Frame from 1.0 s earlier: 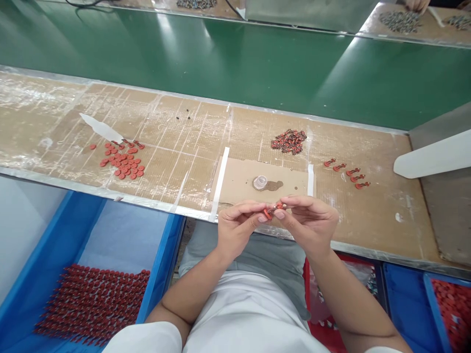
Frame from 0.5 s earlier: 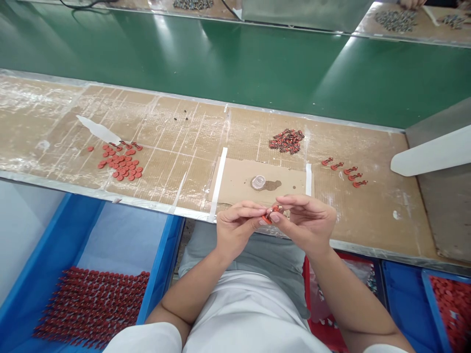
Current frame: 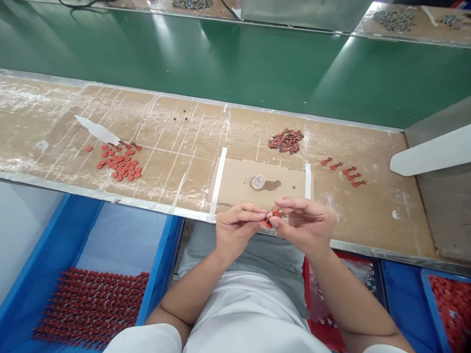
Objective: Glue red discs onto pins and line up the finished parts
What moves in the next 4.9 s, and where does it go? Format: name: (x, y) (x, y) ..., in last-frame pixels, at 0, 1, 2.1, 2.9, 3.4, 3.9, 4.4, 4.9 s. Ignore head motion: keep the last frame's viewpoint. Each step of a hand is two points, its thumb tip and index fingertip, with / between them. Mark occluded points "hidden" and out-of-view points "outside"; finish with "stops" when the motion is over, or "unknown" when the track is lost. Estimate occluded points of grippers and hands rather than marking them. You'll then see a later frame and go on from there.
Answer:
metal pin with red discs: (272, 217) (266, 209) (275, 216) (376, 200) (374, 191) (369, 187) (360, 178) (351, 169)
metal pin with red discs: (358, 183) (358, 183) (358, 183) (358, 183) (358, 183) (359, 182) (356, 175) (349, 168)
metal pin with red discs: (354, 176) (354, 176) (354, 176) (354, 176) (354, 176) (354, 176) (352, 170) (347, 164)
metal pin with red discs: (349, 171) (349, 171) (349, 171) (349, 171) (349, 171) (349, 171) (348, 165) (342, 161)
left hand: (267, 226)/(262, 217) (262, 218)/(256, 209) (268, 226)/(265, 216) (237, 266)/(253, 225) unknown
right hand: (269, 220)/(275, 203) (267, 215)/(273, 206) (274, 222)/(285, 216) (366, 196)/(385, 188) (364, 190)/(376, 182) (355, 186)/(368, 178) (342, 176)/(354, 170) (332, 170)/(348, 162)

